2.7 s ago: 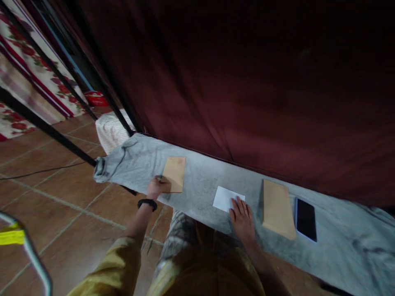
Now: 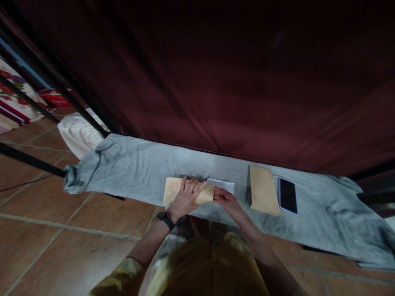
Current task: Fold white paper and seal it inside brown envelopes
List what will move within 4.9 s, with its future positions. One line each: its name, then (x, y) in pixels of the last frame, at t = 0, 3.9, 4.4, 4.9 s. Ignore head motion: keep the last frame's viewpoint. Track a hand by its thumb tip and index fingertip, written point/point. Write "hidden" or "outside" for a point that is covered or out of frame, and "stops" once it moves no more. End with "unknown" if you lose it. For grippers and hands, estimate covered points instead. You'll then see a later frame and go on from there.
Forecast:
brown envelope: (189, 192) (212, 214) (199, 201) (190, 190)
left hand: (199, 202)/(205, 182) (207, 224)/(223, 204) (196, 212)/(206, 190) (187, 202)/(197, 180)

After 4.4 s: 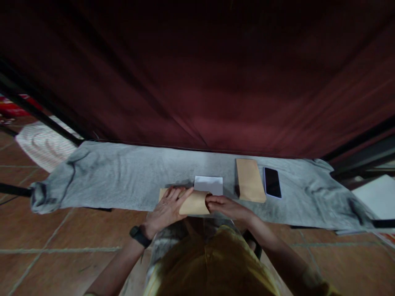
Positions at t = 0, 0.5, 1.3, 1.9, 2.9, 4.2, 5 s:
brown envelope: (185, 201) (177, 191) (175, 191) (171, 189) (169, 188) (175, 191) (182, 191)
left hand: (185, 212)/(192, 189) (176, 204)/(183, 181) (177, 202)/(188, 181) (171, 202)/(176, 177) (170, 201)/(174, 176) (176, 203)/(183, 181) (183, 204)/(189, 180)
right hand: (206, 205)/(204, 204) (222, 195)/(219, 187) (219, 191)/(225, 182) (220, 190)/(221, 186) (225, 200)/(214, 193) unknown

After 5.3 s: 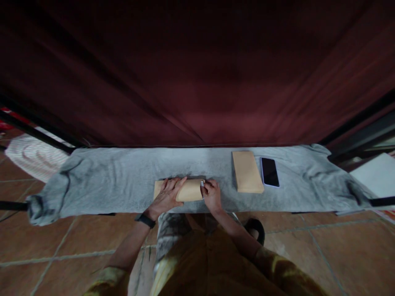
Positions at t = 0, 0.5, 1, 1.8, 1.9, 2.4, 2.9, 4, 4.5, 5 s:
brown envelope: (179, 190) (180, 189) (180, 190) (191, 172) (193, 171) (195, 172) stops
left hand: (182, 201)/(186, 178) (183, 201)/(186, 178) (182, 201)/(186, 178) (202, 191)/(193, 183) (200, 192)/(191, 183) (193, 193)/(186, 181) (192, 194)/(186, 181) (190, 195)/(192, 184) stops
right hand: (203, 187)/(201, 187) (203, 189)/(199, 185) (204, 190)/(201, 187) (205, 188)/(206, 186) (205, 188)/(206, 187) (207, 190)/(208, 186) (207, 192)/(200, 183) (183, 158)/(182, 157) (187, 155)/(185, 156) (202, 178)/(196, 176)

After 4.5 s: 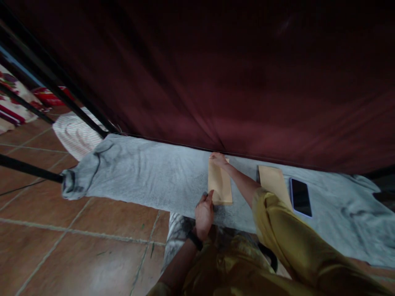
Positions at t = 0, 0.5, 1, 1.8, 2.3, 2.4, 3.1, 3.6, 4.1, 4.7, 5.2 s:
brown envelope: (220, 181) (220, 181) (221, 182) (222, 171) (220, 170) (219, 177) (220, 182) (220, 181) (220, 182) (220, 184) (222, 176)
left hand: (210, 203)/(213, 192) (211, 202)/(211, 189) (211, 202)/(211, 189) (211, 189)/(212, 185) (214, 190)/(215, 188) (214, 190)/(214, 185) (218, 207)/(212, 188) (219, 206)/(216, 190) (219, 205)/(214, 191) (216, 197)/(212, 196) (217, 198)/(214, 194)
right hand: (211, 159)/(208, 160) (226, 187)/(220, 183) (231, 205)/(224, 200) (234, 185)/(230, 178) (232, 189)/(228, 188) (230, 188)/(228, 189) (228, 206)/(227, 194) (228, 203)/(228, 195) (229, 201)/(229, 198) (231, 201)/(230, 200) (233, 199)/(231, 197)

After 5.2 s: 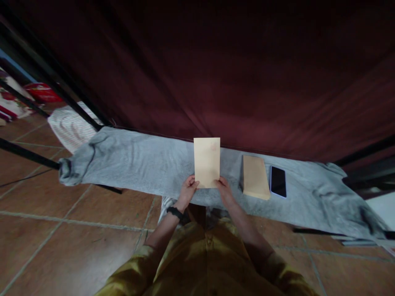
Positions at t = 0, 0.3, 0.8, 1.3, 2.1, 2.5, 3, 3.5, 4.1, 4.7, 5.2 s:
left hand: (201, 181)/(199, 178) (201, 182)/(199, 179) (200, 183)/(200, 178) (201, 184)/(201, 179) (199, 184)/(197, 175) (203, 191)/(207, 185) (203, 189)/(208, 186) (201, 183)/(202, 183) (203, 195)/(208, 185) (197, 192)/(198, 185) unknown
right hand: (215, 181)/(215, 180) (214, 183)/(213, 181) (214, 181)/(212, 178) (216, 189)/(213, 181) (214, 195)/(208, 189) (214, 194)/(209, 188) (213, 189)/(208, 187) (213, 185)/(211, 186) (208, 189)/(205, 182) (210, 197)/(211, 184) (206, 192)/(210, 182)

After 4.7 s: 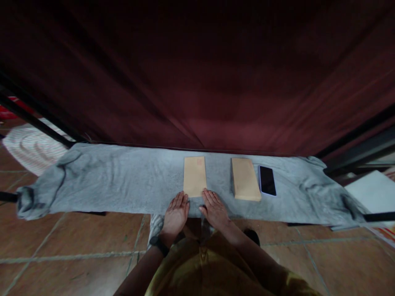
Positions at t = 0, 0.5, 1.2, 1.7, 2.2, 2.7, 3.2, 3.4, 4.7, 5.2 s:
brown envelope: (195, 176) (195, 175) (214, 177) (204, 180) (202, 180) (202, 179) (203, 181) (203, 181) (205, 178) (243, 170)
right hand: (201, 208)/(202, 193) (197, 203)/(200, 191) (217, 192)/(215, 198) (206, 202)/(203, 205) (204, 197)/(203, 186) (206, 189)/(202, 180) (205, 172)/(206, 163) (201, 178)/(201, 167) (217, 188)/(214, 188) (254, 183)/(251, 181)

